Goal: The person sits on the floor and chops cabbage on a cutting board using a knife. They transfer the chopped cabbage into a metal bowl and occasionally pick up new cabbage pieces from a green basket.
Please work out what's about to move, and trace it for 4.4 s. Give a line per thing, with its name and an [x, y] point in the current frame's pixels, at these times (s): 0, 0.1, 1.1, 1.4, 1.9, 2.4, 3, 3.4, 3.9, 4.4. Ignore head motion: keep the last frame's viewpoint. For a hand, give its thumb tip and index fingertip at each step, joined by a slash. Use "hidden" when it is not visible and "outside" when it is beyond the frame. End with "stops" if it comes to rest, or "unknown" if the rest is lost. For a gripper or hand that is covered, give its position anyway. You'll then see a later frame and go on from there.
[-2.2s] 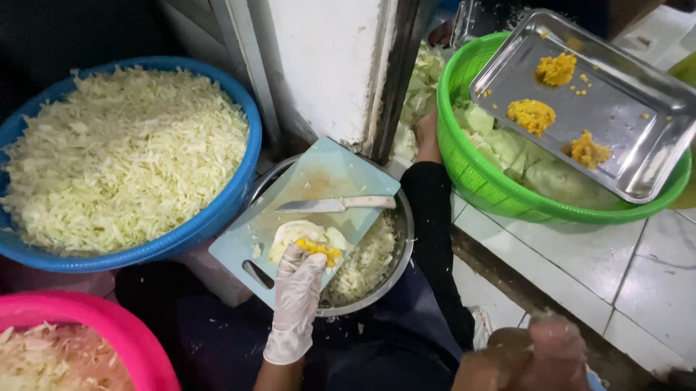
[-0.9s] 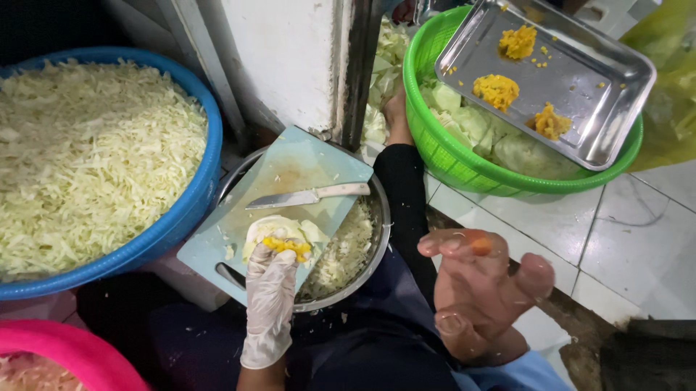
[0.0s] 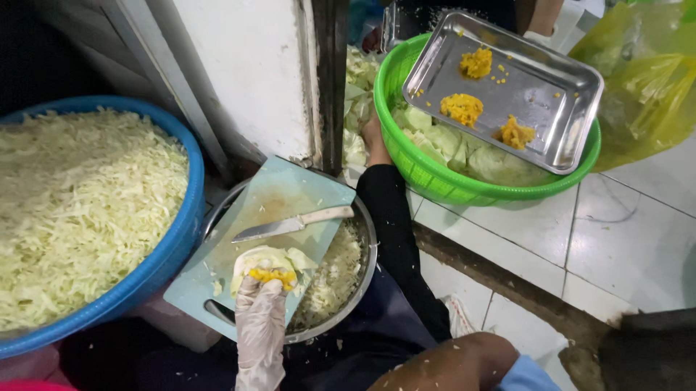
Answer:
piece of yellow fritter: [272, 277] [271, 276] [283, 277] [287, 278] [285, 278] [283, 273] [275, 269] [297, 277] [308, 290] [330, 258]
left hand: [275, 288]/[265, 269] [275, 288]/[265, 269] [285, 288]/[273, 276] [289, 290]/[278, 276] [289, 290]/[278, 275] [286, 286]/[273, 282] [285, 280]/[269, 271] [299, 286]/[291, 270] [298, 295]/[304, 267] [266, 276]/[261, 260]
right hand: [400, 390]/[363, 380] [400, 384]/[361, 376] [417, 389]/[377, 384] outside [342, 327]/[330, 315] [334, 280]/[327, 271] [315, 277]/[308, 259] [303, 271]/[291, 260] [311, 288]/[302, 282] [334, 267]/[328, 257]

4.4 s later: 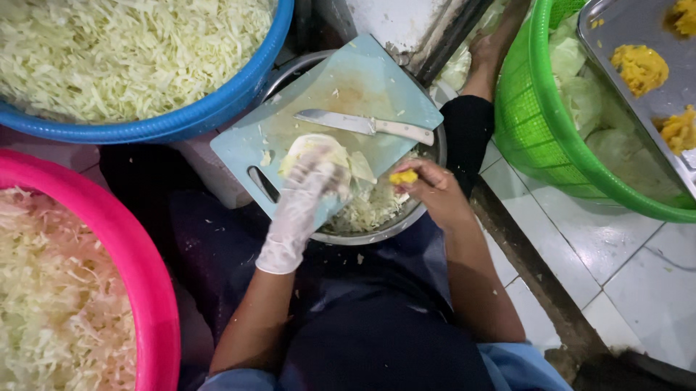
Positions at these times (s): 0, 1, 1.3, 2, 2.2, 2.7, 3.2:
piece of yellow fritter: [403, 177] [434, 163] [435, 163] [424, 163] [429, 162] [444, 177] [486, 212]
left hand: [342, 170]/[337, 148] [335, 174]/[273, 129] [289, 163]/[243, 137] [308, 171]/[256, 139] [319, 185]/[270, 145] [337, 186]/[282, 138] [328, 186]/[282, 141]
right hand: [404, 188]/[401, 175] [435, 177]/[435, 163] [435, 176]/[434, 162] [426, 182]/[427, 166] [431, 183]/[432, 166] [446, 193]/[443, 176] [483, 227]/[474, 203]

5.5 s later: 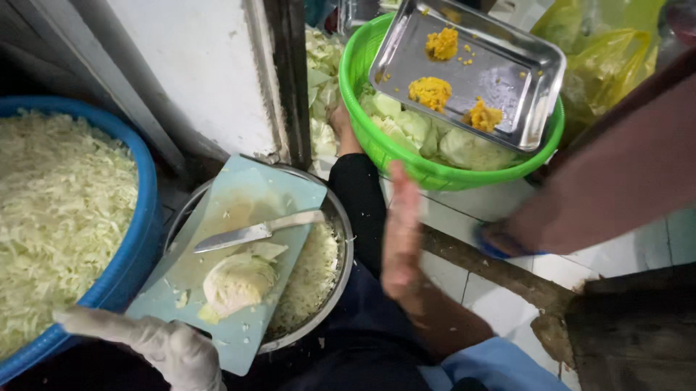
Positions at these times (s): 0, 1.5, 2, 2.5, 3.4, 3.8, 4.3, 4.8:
left hand: [126, 341]/[75, 318] [179, 319]/[125, 282] [267, 315]/[188, 279] [195, 310]/[178, 297] [159, 322]/[86, 296] [275, 297]/[219, 260] [289, 264]/[194, 270] outside/[20, 383]
right hand: [402, 288]/[408, 192] [305, 253]/[309, 198] [310, 295]/[287, 252] [309, 246]/[296, 224] [315, 210]/[307, 182] [314, 217]/[295, 192] [306, 224]/[302, 224] [274, 388]/[234, 340]

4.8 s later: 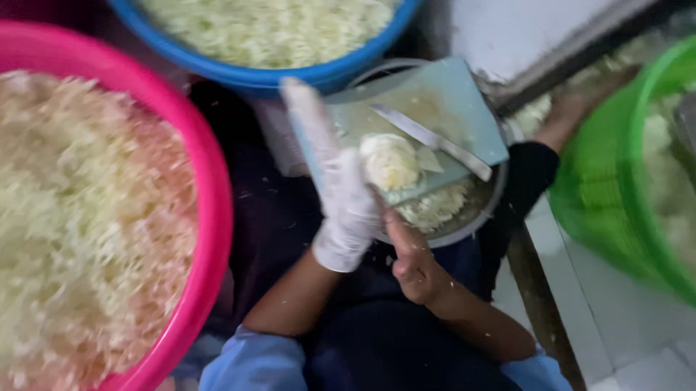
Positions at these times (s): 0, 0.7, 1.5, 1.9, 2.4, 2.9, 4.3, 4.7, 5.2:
white-handled knife: [432, 140] [432, 140] [470, 151] [454, 166] [440, 176] [474, 182] [464, 183] [443, 159] [458, 157]
cabbage wedge: [389, 162] [389, 162] [400, 162] [410, 161] [405, 164] [409, 168] [402, 158] [390, 122] [400, 137]
left hand: [359, 164]/[312, 101] [414, 129]/[392, 65] [416, 173]/[420, 144] [413, 172]/[424, 143] [407, 174]/[407, 145] [433, 169]/[420, 136] [405, 160]/[400, 133] [396, 112]/[383, 99] [401, 132]/[383, 135]
right hand: [405, 275]/[383, 209] [441, 172]/[444, 147] [468, 195]/[471, 177] [456, 209]/[463, 193] [445, 220]/[453, 203] [477, 228]/[481, 213] [459, 222]/[467, 206] [439, 192]/[442, 177] [451, 198]/[454, 182]

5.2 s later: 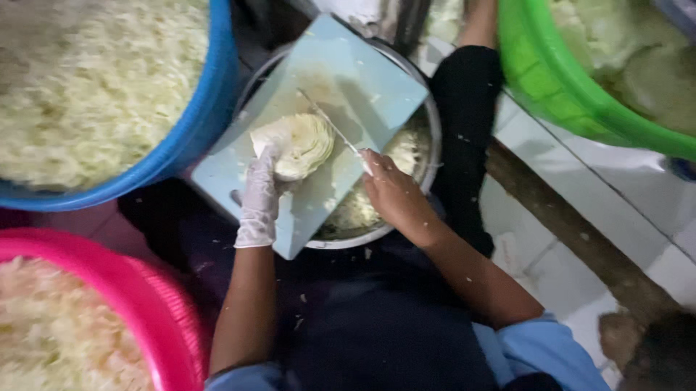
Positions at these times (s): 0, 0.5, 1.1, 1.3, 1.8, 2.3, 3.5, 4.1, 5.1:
white-handled knife: [346, 142] [352, 164] [359, 162] [357, 172] [338, 166] [334, 153] [347, 172] [329, 155] [376, 146]
cabbage wedge: [294, 146] [308, 166] [310, 159] [306, 165] [303, 173] [305, 168] [308, 167] stops
left hand: [279, 149]/[277, 154] [321, 182]/[273, 152] [327, 180]/[314, 158] [330, 186]/[300, 156] [322, 187]/[307, 164] [325, 190]/[305, 166] [332, 177]/[313, 165] [330, 178]/[311, 166] [332, 191]/[310, 166]
right hand: [364, 185]/[363, 164] [368, 196]/[369, 188] [387, 207]/[390, 183] [384, 211]/[388, 189] [374, 201]/[372, 186] [364, 190]/[361, 170] [373, 209]/[376, 193] [357, 193]/[355, 175] [386, 184]/[393, 159]

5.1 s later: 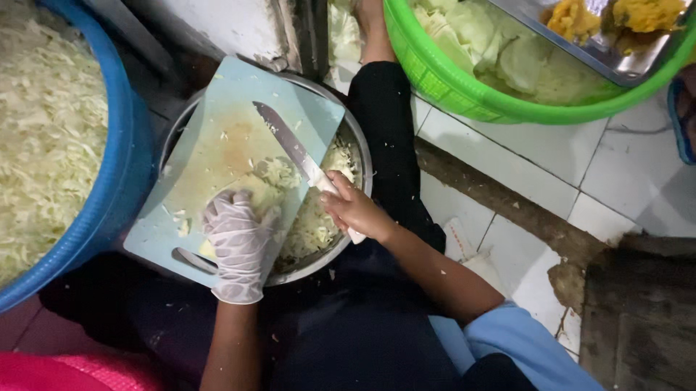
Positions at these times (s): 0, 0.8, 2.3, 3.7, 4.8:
white-handled knife: [308, 168] [437, 114] [288, 208] [272, 196] [252, 188]
left hand: [276, 221]/[248, 202] [274, 222]/[245, 200] [267, 218]/[232, 201] [262, 225]/[236, 208] [266, 225]/[236, 209]
right hand: [325, 202]/[328, 177] [428, 149]/[430, 132] [324, 241]/[320, 220] [299, 228]/[294, 208] [285, 215]/[280, 197]

